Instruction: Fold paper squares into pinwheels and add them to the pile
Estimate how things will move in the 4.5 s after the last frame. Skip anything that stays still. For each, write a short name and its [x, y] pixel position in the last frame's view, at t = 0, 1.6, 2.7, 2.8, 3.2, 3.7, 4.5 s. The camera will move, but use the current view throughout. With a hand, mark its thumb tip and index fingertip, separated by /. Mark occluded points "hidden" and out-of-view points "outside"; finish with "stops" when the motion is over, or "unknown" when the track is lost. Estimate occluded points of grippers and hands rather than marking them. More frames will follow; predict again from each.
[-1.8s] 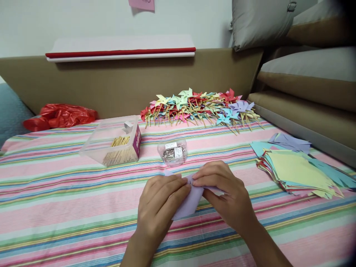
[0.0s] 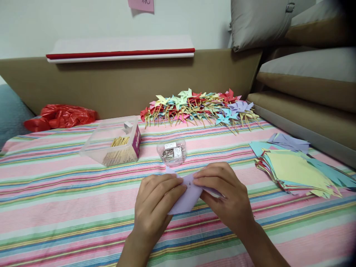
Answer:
purple paper pinwheel: [188, 193] [204, 161] [202, 153] [201, 154] [197, 158] [210, 152] [202, 184]
wooden stick: hidden hidden hidden hidden [125, 128] [165, 169] [190, 178]
left hand: [178, 194]/[187, 188] [130, 163]/[130, 158] unknown
right hand: [198, 184]/[193, 184] [204, 163]/[204, 163] [202, 157]/[201, 157] [201, 157]/[201, 157] [197, 162]/[197, 161] [209, 155]/[209, 153] [221, 173]/[213, 181]

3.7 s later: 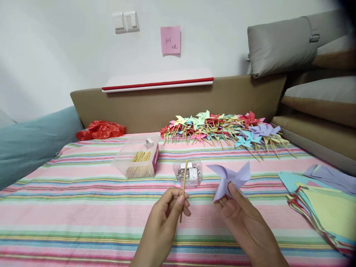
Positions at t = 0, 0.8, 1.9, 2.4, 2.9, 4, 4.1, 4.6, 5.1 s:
purple paper pinwheel: [229, 179] [220, 215] [226, 222] [226, 225] [227, 233] [224, 206] [216, 195] [176, 164] [169, 163]
wooden stick: [184, 190] [207, 204] [216, 210] [213, 213] [213, 220] [198, 215] [199, 211] [183, 197] [183, 194]
left hand: [185, 195]/[189, 202] [194, 214]/[202, 222] [191, 218]/[203, 222] [187, 219]/[200, 224] [182, 222]/[197, 219] [191, 221]/[198, 226] [195, 218]/[196, 228] [185, 191]/[189, 198] [161, 178]/[163, 171]
right hand: [228, 182]/[229, 180] [241, 208]/[232, 215] [241, 213]/[237, 216] [237, 216]/[237, 217] [241, 228]/[239, 214] [227, 204]/[226, 183] [231, 197]/[230, 172] [188, 210]/[184, 227] [190, 209]/[190, 227]

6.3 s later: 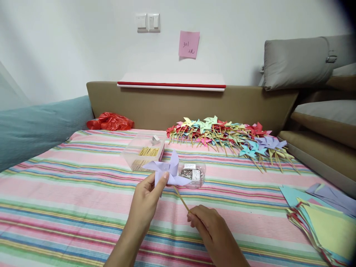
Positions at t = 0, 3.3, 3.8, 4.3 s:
yellow paper square: [335, 231] outside [355, 240] outside
right hand: [191, 212]/[193, 229] [320, 236]/[317, 220] [335, 249]/[322, 221] [342, 249]/[321, 227]

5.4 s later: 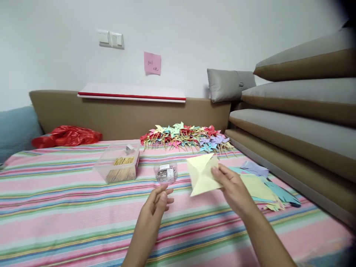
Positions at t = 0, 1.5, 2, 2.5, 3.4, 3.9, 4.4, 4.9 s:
yellow paper square: [204, 174] [164, 194] [164, 191] [167, 187] [175, 199] [178, 191] [175, 190] [175, 192]
left hand: [164, 190]/[168, 187] [163, 191]/[168, 190] [166, 192]/[169, 190] [172, 196]/[174, 199] [179, 202]/[176, 187] [174, 196]/[169, 189] [171, 194]/[173, 199] [171, 193]/[173, 194]
right hand: [213, 168]/[204, 167] [174, 213]/[172, 206] [176, 197]/[175, 203] [176, 197]/[176, 203] [180, 194]/[174, 194] [181, 190]/[176, 187] [178, 191]/[173, 186] [179, 190]/[174, 189]

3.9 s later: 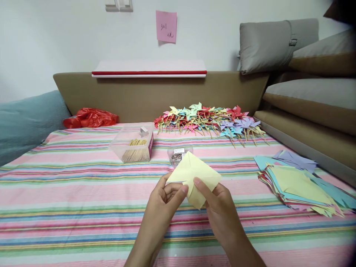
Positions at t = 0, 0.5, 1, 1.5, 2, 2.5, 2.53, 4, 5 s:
yellow paper square: [193, 178] [190, 176] [189, 178] [185, 179] [183, 179] [187, 180] [188, 180] [187, 179] [186, 184]
left hand: [188, 184]/[183, 174] [185, 180]/[187, 186] [185, 180]/[187, 180] [176, 176]/[182, 185] [178, 177]/[181, 179] [182, 178]/[186, 175] [180, 177]/[187, 175] [186, 182]/[187, 182] [185, 184]/[184, 195]
right hand: [196, 177]/[191, 173] [193, 178]/[187, 172] [194, 177]/[188, 175] [190, 180]/[185, 175] [187, 183]/[182, 178] [191, 180]/[187, 174] [192, 180]/[188, 173] [189, 181]/[187, 176] [191, 183]/[187, 181]

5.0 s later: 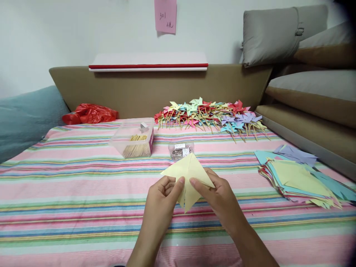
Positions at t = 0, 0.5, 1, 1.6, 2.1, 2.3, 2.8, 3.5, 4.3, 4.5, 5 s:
yellow paper square: [187, 178] [173, 171] [179, 171] [184, 171] [184, 170] [183, 170] [178, 170] [192, 185] [189, 172] [178, 170] [176, 173]
left hand: [186, 177]/[185, 188] [174, 172]/[172, 181] [181, 175]/[182, 184] [185, 176]/[186, 186] [189, 178]/[185, 184] [186, 177]/[185, 184] [181, 175]/[181, 180] [192, 188]/[188, 197] [186, 176]/[187, 182] [174, 171]/[177, 173] [174, 171]/[175, 177]
right hand: [193, 176]/[188, 175] [189, 191]/[181, 191] [189, 182]/[187, 185] [190, 179]/[191, 184] [191, 178]/[192, 183] [189, 179]/[191, 184] [192, 179]/[200, 164] [192, 187]/[186, 181] [191, 177]/[189, 169] [207, 175]/[209, 164] [192, 188]/[187, 189]

